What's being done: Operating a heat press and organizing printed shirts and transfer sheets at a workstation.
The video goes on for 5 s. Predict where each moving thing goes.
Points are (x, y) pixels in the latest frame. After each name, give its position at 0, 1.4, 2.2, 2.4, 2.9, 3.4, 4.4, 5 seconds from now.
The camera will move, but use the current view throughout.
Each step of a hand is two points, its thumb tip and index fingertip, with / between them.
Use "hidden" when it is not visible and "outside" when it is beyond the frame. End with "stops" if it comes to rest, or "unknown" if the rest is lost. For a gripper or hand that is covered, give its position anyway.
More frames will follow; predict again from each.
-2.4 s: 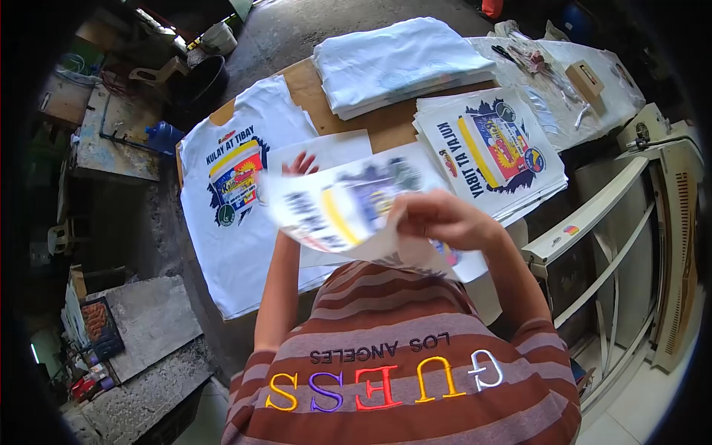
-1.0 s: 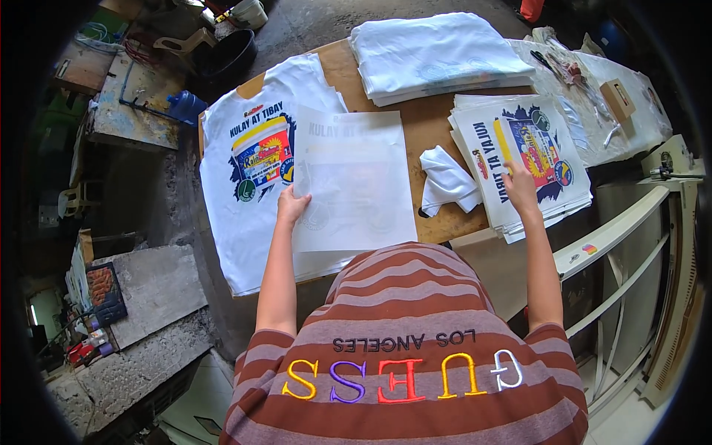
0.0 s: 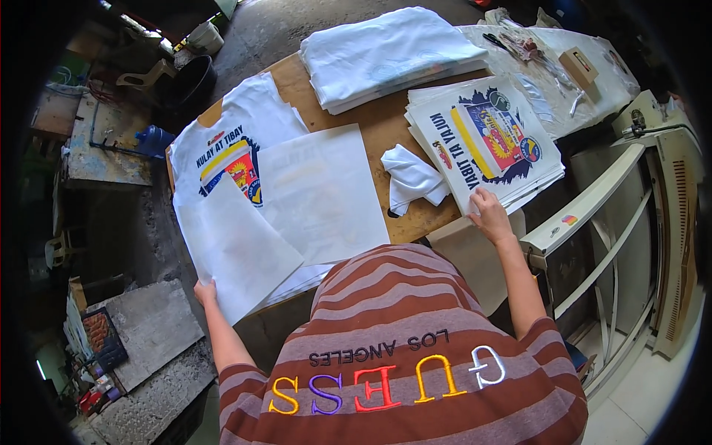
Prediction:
printed transfer sheet: (236, 247) (241, 298) (241, 298) (241, 298) hidden hidden hidden hidden
printed transfer sheets: (489, 140) (338, 176) (240, 190) (223, 231) (225, 248) (214, 262) stops
left hand: (211, 279)/(205, 274) (297, 139)/(350, 137) (225, 230)/(215, 214) (211, 264)/(196, 254) (245, 287)/(223, 272) (326, 251)/(314, 225) (349, 247)/(356, 236) (375, 239)/(374, 236)
right hand: (471, 217)/(474, 198) (409, 75)/(380, 64) (403, 120)/(393, 126) (435, 141)/(430, 142) (460, 160)/(459, 157) (475, 204)/(479, 187) (488, 200)/(482, 185) (485, 205)/(483, 197)

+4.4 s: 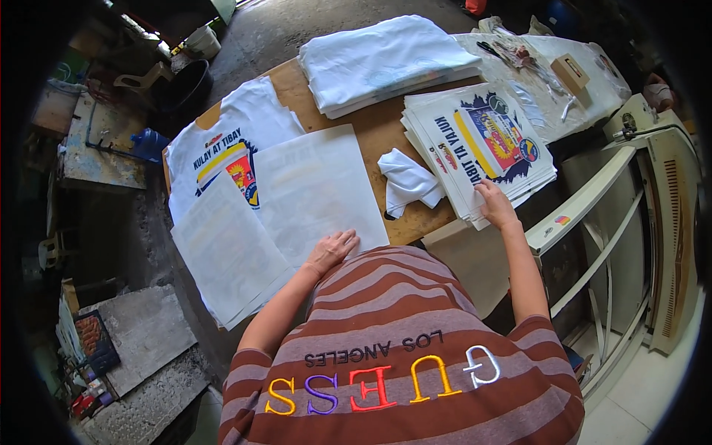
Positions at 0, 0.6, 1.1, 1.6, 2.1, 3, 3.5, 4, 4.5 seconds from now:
printed transfer sheet: (489, 142) (489, 143) (486, 143) (488, 141) (355, 344) (321, 185) (303, 194) (204, 234) (259, 238)
printed transfer sheet: hidden hidden hidden hidden hidden hidden hidden (330, 197) (318, 151)
left hand: (347, 249)/(355, 238) (373, 241)/(372, 238) (352, 239)/(352, 236) (343, 230)/(344, 224) (314, 154)/(342, 146) (264, 209)/(260, 206) (247, 218)/(247, 219) (151, 243)/(150, 238) (152, 245)/(152, 234)
right hand: (484, 202)/(479, 188) (482, 208)/(480, 200) (484, 214)/(478, 200) (491, 191)/(487, 187) (429, 181)/(422, 164) (386, 97)/(388, 95) (355, 154)/(351, 136) (374, 169)/(376, 146) (339, 161)/(332, 171)

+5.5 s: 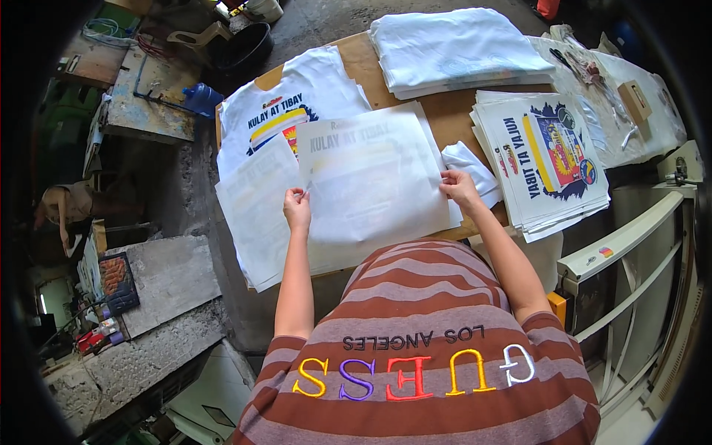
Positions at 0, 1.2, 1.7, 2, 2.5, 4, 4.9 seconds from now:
printed transfer sheets: (545, 156) (558, 158) (559, 159) (555, 175) (545, 199) (358, 174) (374, 180)
left hand: (306, 192)/(301, 192) (316, 187)/(301, 177) (322, 190)/(306, 174) (333, 162)/(329, 152) (404, 114)/(445, 115) (320, 219)/(313, 219) (367, 232)/(380, 212)
right hand: (439, 184)/(437, 175) (531, 220)/(536, 207) (533, 213)/(534, 210) (529, 179)/(528, 179) (492, 88)/(468, 61) (451, 182)/(458, 181) (428, 197)/(436, 186)

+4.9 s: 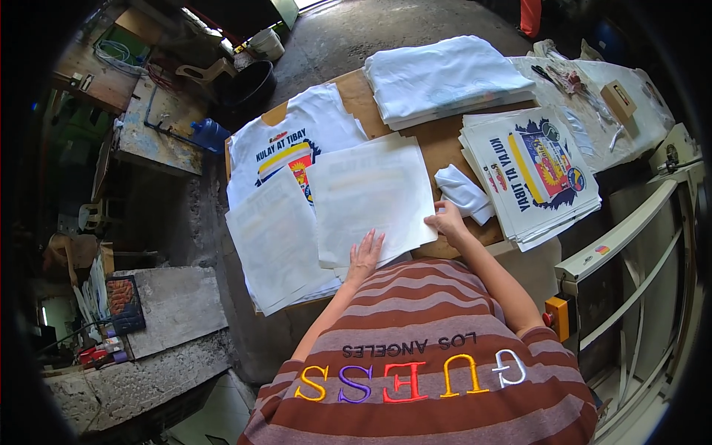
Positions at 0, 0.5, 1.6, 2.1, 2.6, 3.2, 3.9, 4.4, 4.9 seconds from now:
printed transfer sheets: (276, 239) (276, 239) (280, 241) (283, 244) (287, 236) (173, 300) (133, 260) (104, 244) (82, 257)
printed transfer sheets: (373, 200) (384, 193) (534, 171) (533, 171) (528, 179) stops
left hand: (370, 256)/(382, 235) (394, 233)/(396, 216) (293, 278)/(279, 280) (273, 289)/(258, 299) (289, 286)/(287, 288) (204, 343)/(208, 335) (182, 371)/(181, 369) (169, 377)/(168, 376) (137, 383)/(136, 383)
right hand: (425, 218)/(433, 208) (394, 224)/(402, 225) (575, 218)/(579, 212) (578, 205)/(591, 198) (383, 246)/(370, 217) (222, 274)/(207, 270) (139, 240)/(139, 237) (100, 223)/(100, 221) (88, 244)/(87, 241)

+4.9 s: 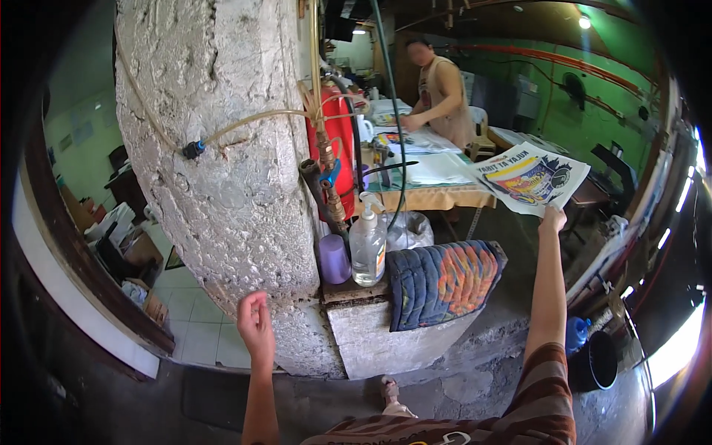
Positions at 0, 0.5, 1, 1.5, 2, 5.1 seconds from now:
printed transfer sheets: (530, 180) (476, 162) (458, 154) hidden hidden hidden
left hand: (262, 303)/(263, 297) (251, 245)/(242, 239) (265, 249)/(244, 241) (269, 261)/(256, 252) outside unknown
right hand: (548, 204)/(550, 200) (489, 183)/(493, 180) (485, 171)/(483, 171) (483, 145)/(480, 139) (285, 296)/(268, 273) outside

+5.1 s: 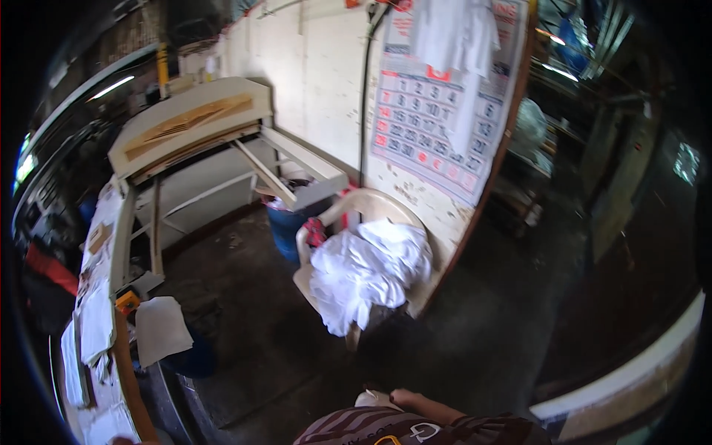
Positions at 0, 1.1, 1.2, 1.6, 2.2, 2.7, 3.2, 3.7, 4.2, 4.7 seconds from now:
right hand: (391, 402)/(390, 403) (343, 382)/(341, 383) (343, 380)/(340, 380) (359, 378)/(359, 380) (378, 405)/(378, 406) (388, 416)/(387, 415) (420, 408)/(421, 410) (413, 416)/(410, 417) (406, 386)/(408, 390) (341, 357)/(341, 358)

